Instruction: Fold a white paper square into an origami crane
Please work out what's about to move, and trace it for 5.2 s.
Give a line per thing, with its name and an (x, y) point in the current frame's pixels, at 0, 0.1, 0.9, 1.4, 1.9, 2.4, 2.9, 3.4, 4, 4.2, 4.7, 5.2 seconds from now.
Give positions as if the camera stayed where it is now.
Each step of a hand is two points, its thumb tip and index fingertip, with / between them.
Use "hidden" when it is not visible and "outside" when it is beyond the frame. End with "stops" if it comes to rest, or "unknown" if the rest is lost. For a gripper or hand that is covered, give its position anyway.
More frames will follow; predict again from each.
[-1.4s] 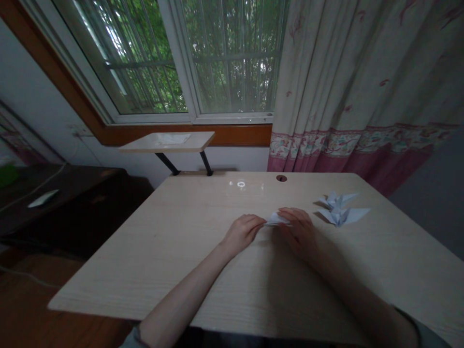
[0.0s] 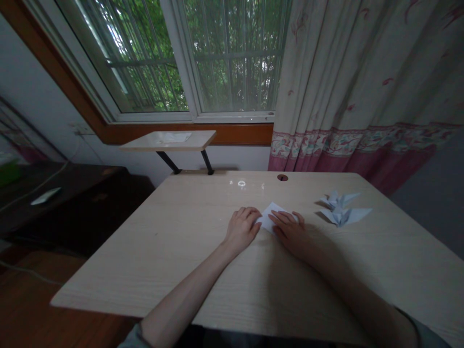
partly folded white origami paper: (270, 217) (270, 217) (265, 228) (263, 229) (265, 229) (265, 228) (266, 228) (267, 227) (268, 224) (269, 223) (271, 219) (268, 218)
left hand: (260, 223)/(262, 216) (261, 226)/(263, 219) (256, 222)/(259, 219) (255, 218)/(259, 218) (252, 223)/(262, 222) (251, 223)/(262, 222) (254, 221)/(262, 220) (261, 229)/(267, 214) (268, 241)/(263, 208) stops
right hand: (278, 226)/(269, 218) (278, 227)/(269, 218) (274, 236)/(266, 227) (274, 232)/(266, 224) (270, 248)/(266, 223) (270, 254)/(266, 221) (271, 244)/(266, 220) (275, 231)/(269, 217) (278, 221)/(284, 213) (282, 218)/(289, 217) (286, 215)/(283, 212) (292, 215)/(285, 215)

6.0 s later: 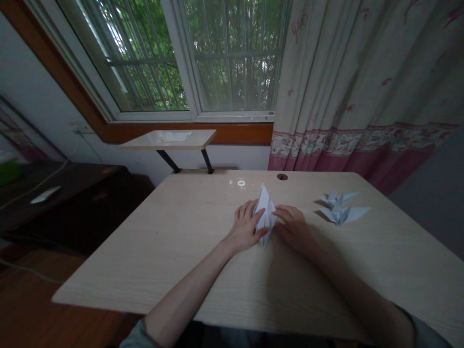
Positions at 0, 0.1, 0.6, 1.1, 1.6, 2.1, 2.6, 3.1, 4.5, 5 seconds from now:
left hand: (268, 230)/(267, 211) (268, 229)/(267, 211) (267, 232)/(265, 209) (266, 234)/(256, 209) (267, 234)/(258, 212) (269, 230)/(263, 216) (268, 228)/(264, 217) (263, 220)/(263, 216) (263, 222)/(265, 219) (264, 226)/(269, 222)

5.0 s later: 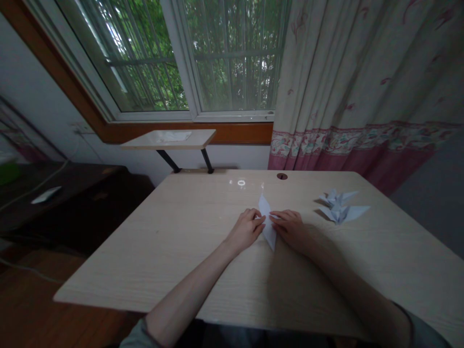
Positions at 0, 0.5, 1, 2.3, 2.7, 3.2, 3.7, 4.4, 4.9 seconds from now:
left hand: (264, 225)/(269, 221) (262, 221)/(268, 219) (260, 221)/(267, 219) (272, 250)/(267, 219) (272, 247)/(269, 217) (256, 235)/(266, 215) (257, 231)/(266, 216) (256, 219)/(259, 218) (254, 220)/(257, 214)
right hand: (276, 224)/(268, 220) (281, 221)/(270, 220) (275, 230)/(270, 214) (282, 220)/(272, 216) (281, 227)/(272, 216) (283, 231)/(273, 217) (279, 228)/(272, 217) (280, 220)/(277, 220) (281, 220)/(278, 219)

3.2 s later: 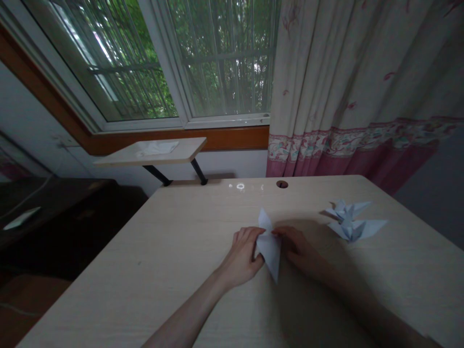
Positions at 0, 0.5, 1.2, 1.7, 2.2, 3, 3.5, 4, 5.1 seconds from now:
left hand: (258, 258)/(267, 234) (258, 254)/(267, 234) (256, 239)/(259, 237) (254, 239)/(257, 232) (270, 255)/(261, 237) (265, 250)/(263, 237) (258, 240)/(262, 239) (256, 253)/(264, 241) (263, 247)/(264, 251)
right hand: (288, 250)/(275, 234) (283, 248)/(275, 235) (284, 238)/(280, 239) (285, 239)/(281, 238) (287, 243)/(271, 235) (285, 246)/(271, 235) (284, 248)/(271, 240) (282, 252)/(273, 242) (282, 245)/(279, 248)

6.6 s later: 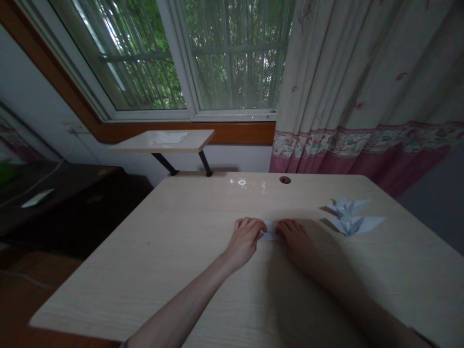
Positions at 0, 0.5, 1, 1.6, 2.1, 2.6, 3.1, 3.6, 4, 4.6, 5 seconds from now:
left hand: (262, 232)/(267, 232) (270, 241)/(267, 233) (263, 234)/(267, 232) (264, 232)/(264, 227) (260, 233)/(264, 230) (271, 247)/(265, 230) (265, 246)/(269, 230) (264, 241)/(269, 230) (262, 239)/(268, 229) (262, 240)/(271, 232) (270, 240)/(271, 235)
right hand: (292, 238)/(278, 235) (290, 241)/(271, 228) (281, 236)/(271, 230) (282, 237)/(270, 234) (282, 239)/(272, 240) (284, 241)/(272, 240) (286, 237)/(272, 230) (285, 240)/(271, 235) (282, 237)/(272, 236) (281, 235)/(275, 235) (282, 235)/(277, 234)

